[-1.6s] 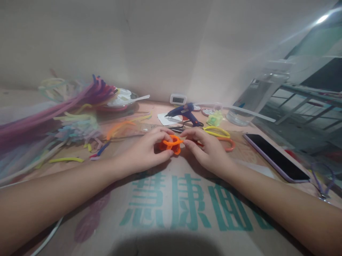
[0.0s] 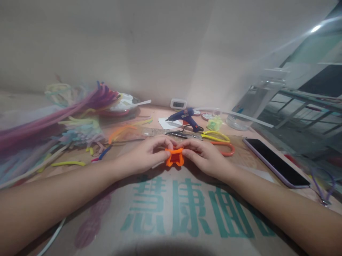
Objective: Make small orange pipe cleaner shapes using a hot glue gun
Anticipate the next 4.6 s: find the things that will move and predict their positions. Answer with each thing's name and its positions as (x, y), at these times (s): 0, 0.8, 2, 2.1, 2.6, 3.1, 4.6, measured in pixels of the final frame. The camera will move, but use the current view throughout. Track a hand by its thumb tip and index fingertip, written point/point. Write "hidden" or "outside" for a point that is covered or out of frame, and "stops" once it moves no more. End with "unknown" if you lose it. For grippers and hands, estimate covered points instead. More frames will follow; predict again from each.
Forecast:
orange pipe cleaner shape: (175, 157) (176, 156) (174, 157) (174, 157) (174, 157) (176, 147) (178, 143)
left hand: (173, 154)/(171, 156) (171, 156)/(169, 159) (175, 158)/(173, 158) (176, 158)/(173, 158) (175, 157)/(174, 157) (172, 145)/(175, 139) (168, 138)/(166, 145)
right hand: (182, 151)/(176, 150) (180, 154)/(176, 158) (179, 155)/(173, 156) (178, 156)/(173, 156) (181, 153)/(175, 155) (188, 146)/(180, 148) (185, 140)/(187, 142)

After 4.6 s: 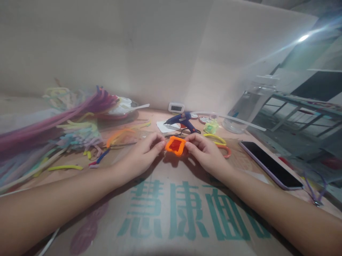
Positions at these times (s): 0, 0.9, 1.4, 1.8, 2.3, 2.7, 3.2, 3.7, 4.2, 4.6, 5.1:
orange pipe cleaner shape: (175, 146) (174, 150) (171, 151) (172, 151) (173, 152) (171, 151) (172, 152) (173, 156) stops
left hand: (166, 141)/(164, 149) (172, 154)/(174, 137) (174, 159)/(175, 157) (171, 157)/(173, 160) (169, 148)/(172, 155) (174, 160)/(175, 157) (168, 157)/(171, 158) (173, 156)/(175, 159) (173, 158)/(174, 160) (173, 155)/(175, 157) (173, 154)/(171, 160)
right hand: (182, 143)/(184, 145) (182, 152)/(177, 151) (177, 156)/(175, 157) (178, 157)/(173, 158) (177, 156)/(174, 158) (177, 156)/(174, 158) (179, 154)/(172, 152) (180, 156)/(173, 157) (179, 156)/(174, 160) (179, 155)/(172, 156) (180, 155)/(173, 158)

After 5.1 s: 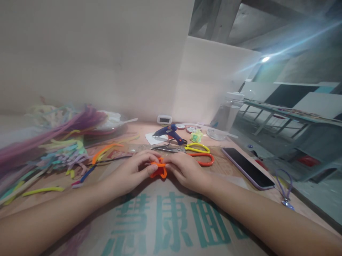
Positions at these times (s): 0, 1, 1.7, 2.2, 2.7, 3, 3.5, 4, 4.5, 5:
light green pipe cleaner shape: (197, 137) (196, 133) (189, 135) (196, 136) (195, 137) (194, 138) (196, 140) (196, 136) (197, 132) (197, 135)
right hand: (166, 166)/(160, 169) (197, 140)/(194, 138) (198, 137)/(194, 136) (199, 139)/(194, 136) (201, 140)/(197, 139) (197, 140)/(192, 132) (200, 136)/(195, 133) unknown

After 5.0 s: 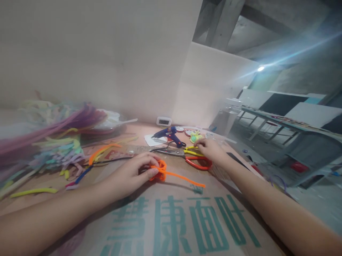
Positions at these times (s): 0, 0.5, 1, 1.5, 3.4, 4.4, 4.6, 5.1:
orange pipe cleaner shape: (160, 171) (158, 169) (160, 169) (160, 169) (162, 168) (157, 161) (156, 161) (153, 159)
blue hot glue gun: (168, 133) (168, 133) (168, 133) (168, 133) (167, 133) (187, 146) (190, 151) (186, 165)
left hand: (157, 170)/(158, 174) (157, 168)/(158, 173) (158, 169)/(159, 172) (158, 171)/(160, 170) (159, 175)/(163, 170) (157, 169)/(153, 169) (156, 168)/(150, 169) (151, 164)/(147, 164)
right hand: (197, 146)/(194, 148) (166, 169)/(168, 169) (169, 168)/(164, 170) (170, 168)/(168, 173) (169, 141)/(171, 136) (182, 153)/(182, 159) (187, 156)/(183, 161) (181, 171)/(179, 168)

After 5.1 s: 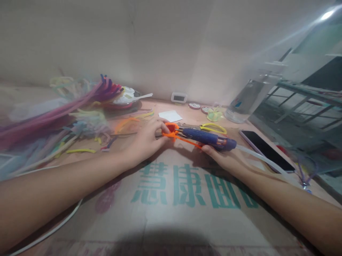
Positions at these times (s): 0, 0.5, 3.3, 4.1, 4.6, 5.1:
blue hot glue gun: (206, 138) (217, 125) hidden (208, 139) stops
right hand: (199, 144)/(196, 142) (211, 127)/(206, 133) unknown

